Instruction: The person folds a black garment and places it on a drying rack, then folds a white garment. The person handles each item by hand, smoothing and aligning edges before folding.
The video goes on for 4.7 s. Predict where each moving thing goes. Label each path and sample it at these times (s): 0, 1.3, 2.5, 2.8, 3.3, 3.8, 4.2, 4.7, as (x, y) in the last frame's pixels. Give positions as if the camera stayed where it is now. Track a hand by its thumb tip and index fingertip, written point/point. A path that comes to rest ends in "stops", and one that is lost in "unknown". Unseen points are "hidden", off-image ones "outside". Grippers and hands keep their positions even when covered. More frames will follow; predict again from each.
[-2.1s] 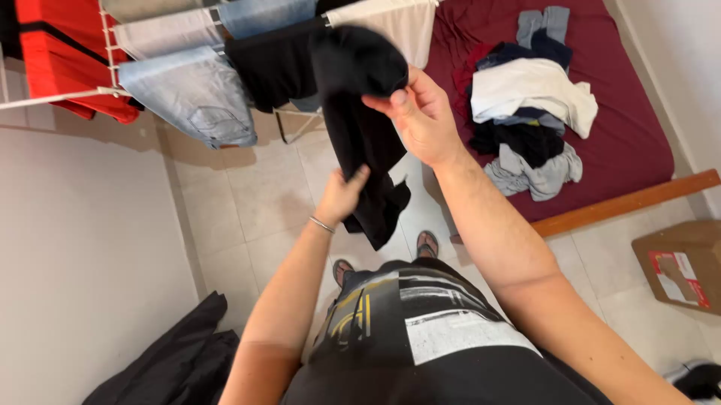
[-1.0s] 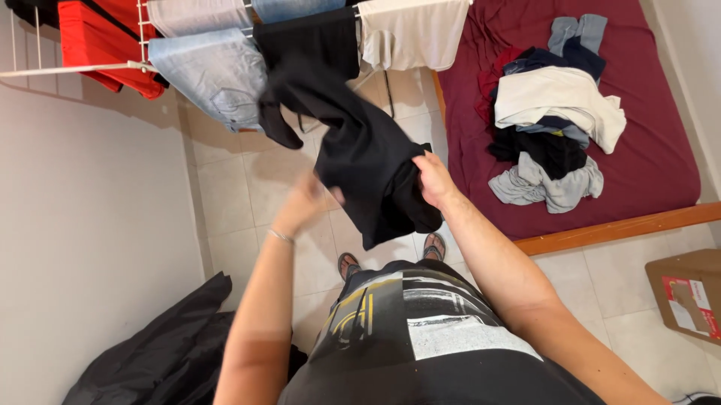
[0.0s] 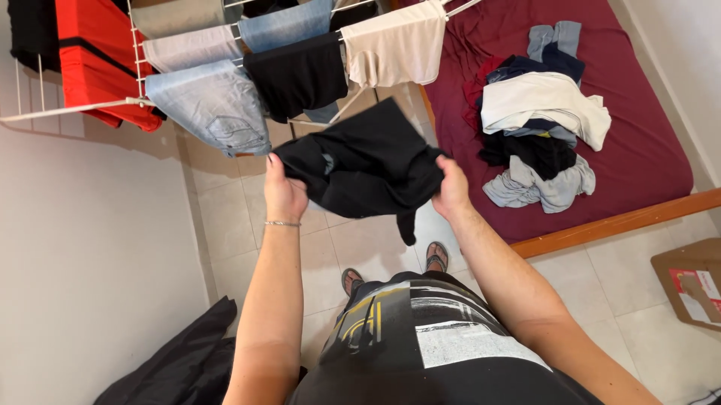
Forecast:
black trousers: (360, 163) (365, 168) (351, 183) (346, 181) (389, 174) (387, 184) (357, 207) (356, 204)
left hand: (270, 152)/(278, 142) (318, 194)/(317, 189) (328, 151)/(332, 152) (299, 156)/(259, 139) (347, 206)/(338, 201) (354, 170)/(363, 176) (320, 162)/(328, 162) (326, 169)/(338, 170)
right hand: (438, 156)/(431, 154) (415, 139)/(399, 140) (391, 176)/(382, 166) (385, 160)/(375, 167) (422, 142)/(412, 143) (418, 143)/(426, 126) (373, 197)/(379, 203) (378, 193)/(375, 192)

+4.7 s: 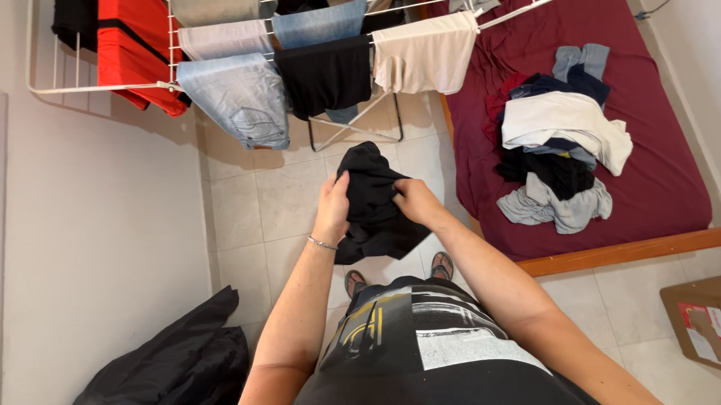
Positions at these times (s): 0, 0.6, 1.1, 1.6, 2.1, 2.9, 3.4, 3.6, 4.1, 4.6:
black trousers: (372, 205) (408, 213) (408, 223) (380, 211) (365, 198) (388, 205) (395, 206) (388, 209) (367, 205) (371, 205)
left hand: (348, 167)/(358, 169) (377, 200)/(369, 193) (390, 198)/(394, 195) (354, 183)/(357, 175) (365, 187)/(375, 182) (367, 203)/(358, 191) (368, 181)/(372, 182) (364, 178)/(370, 175) (351, 181)/(356, 177) (345, 178)/(348, 186)
right hand: (394, 196)/(391, 194) (392, 182)/(399, 200) (395, 173)/(404, 184) (399, 196)/(401, 193) (385, 198)/(385, 193) (404, 184)/(403, 184) (412, 172)/(407, 167) (402, 191)/(397, 189) (388, 191)/(388, 188) (388, 193)/(381, 197)

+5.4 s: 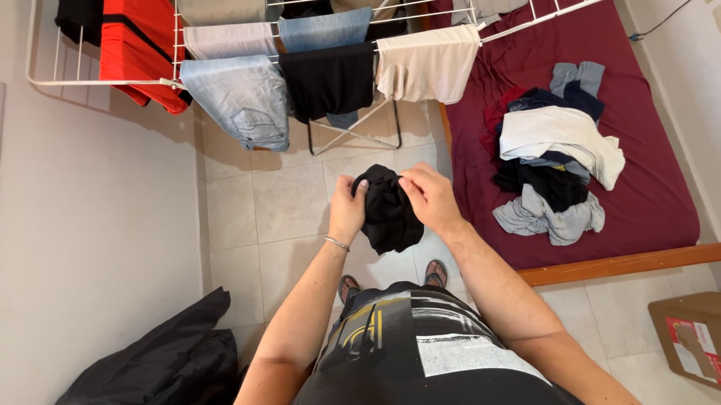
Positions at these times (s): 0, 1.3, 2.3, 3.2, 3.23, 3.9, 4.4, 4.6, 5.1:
black trousers: (389, 210) (385, 217) (376, 212) (393, 216) (393, 216) (389, 210) (379, 209) (377, 211) (378, 223)
left hand: (363, 183)/(357, 187) (375, 198)/(380, 190) (354, 182)/(351, 181) (387, 201)/(377, 189) (382, 204)/(373, 190) (371, 187)/(376, 191) (358, 183)/(367, 183) (361, 185)/(370, 186) (354, 185)/(360, 188)
right hand: (401, 178)/(396, 180) (401, 196)/(399, 197) (392, 196)/(386, 194) (398, 187)/(392, 183) (399, 185)/(393, 181) (393, 188)/(388, 186) (385, 199)/(391, 192) (385, 203)/(385, 200) (392, 198)/(389, 197)

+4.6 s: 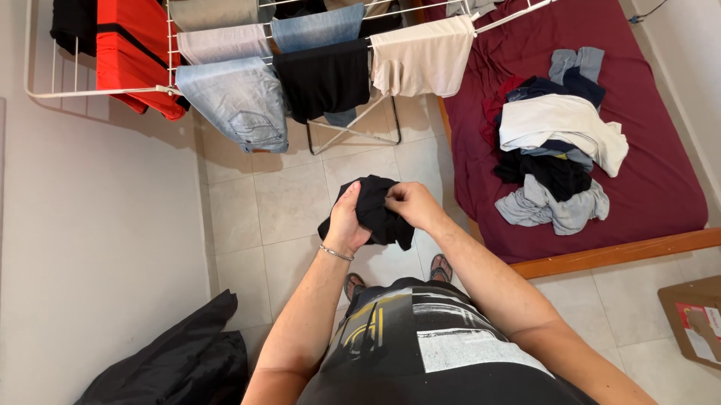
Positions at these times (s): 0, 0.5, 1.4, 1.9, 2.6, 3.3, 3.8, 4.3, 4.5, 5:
black trousers: (376, 209) (378, 221) (393, 210) (385, 208) (382, 191) (383, 147) (379, 180) (392, 203) (389, 205) (395, 190)
left hand: (359, 184)/(368, 185) (353, 184)/(359, 187) (383, 188)/(384, 190) (354, 174)/(365, 179) (354, 148)/(360, 151) (354, 164)/(352, 178) (337, 127)/(352, 127) (359, 181)/(354, 182) (402, 236)/(394, 255) (387, 211)/(370, 188)
right hand: (383, 201)/(384, 198) (390, 196)/(387, 195) (392, 177)/(390, 175) (391, 221)/(397, 208) (393, 193)/(400, 200) (428, 92)/(432, 57) (386, 218)/(386, 195) (406, 167)/(403, 178) (408, 168)/(404, 175) (409, 179)/(410, 171)

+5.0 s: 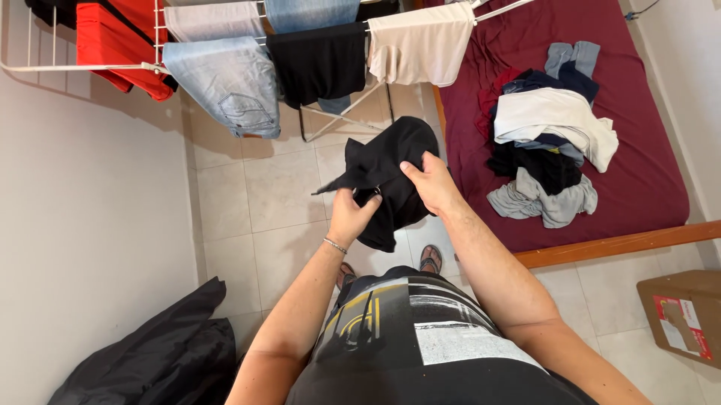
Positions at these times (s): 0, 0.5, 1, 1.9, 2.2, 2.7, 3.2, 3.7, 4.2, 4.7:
black trousers: (389, 177) (389, 178) (405, 171) (363, 211) (365, 217) (366, 227) (372, 227) (376, 226) (373, 215) (371, 191)
left hand: (380, 199)/(364, 174) (380, 186)/(374, 175) (358, 196)/(357, 199) (342, 163)/(348, 156) (346, 175)/(340, 160) (362, 183)/(362, 179) (368, 183)/(374, 180) (372, 187)/(380, 182) (347, 201)/(341, 191) (299, 164)/(306, 169)
right hand: (404, 166)/(404, 158) (403, 164)/(404, 159) (433, 140)/(437, 122) (365, 208)/(382, 171) (381, 183)/(377, 173) (374, 189)/(371, 188) (379, 189)/(380, 188) (380, 189)/(375, 179) (389, 177)/(385, 172) (434, 161)/(435, 149)

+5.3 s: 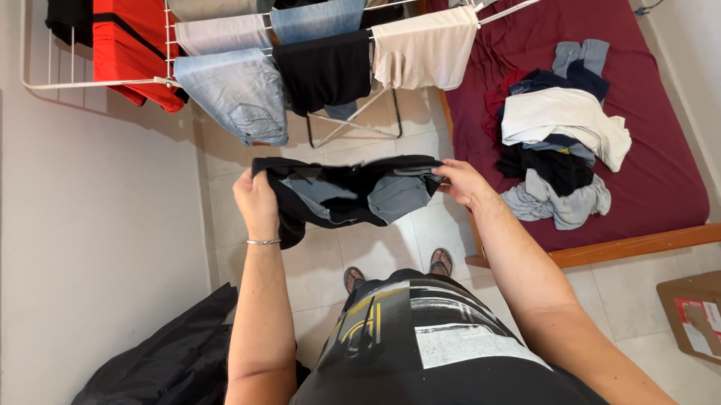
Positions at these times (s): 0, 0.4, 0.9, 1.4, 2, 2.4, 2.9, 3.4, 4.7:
black trousers: (349, 194) (335, 193) (359, 184) (356, 182) (374, 212) (373, 216) (380, 187) (384, 182) (376, 173)
left hand: (263, 172)/(272, 178) (236, 170)/(242, 177) (257, 187)/(257, 201) (263, 200)/(258, 210) (311, 219)/(318, 214) (367, 184)/(372, 175) (368, 200)/(352, 191) (358, 199)/(341, 185) (312, 153)/(319, 156)
right hand: (430, 173)/(431, 168) (425, 181)/(419, 171) (467, 136)/(466, 125) (470, 117)/(462, 98) (444, 127)/(429, 98) (366, 160)/(359, 157) (378, 165)/(388, 155) (389, 118)/(383, 125) (471, 134)/(470, 135)

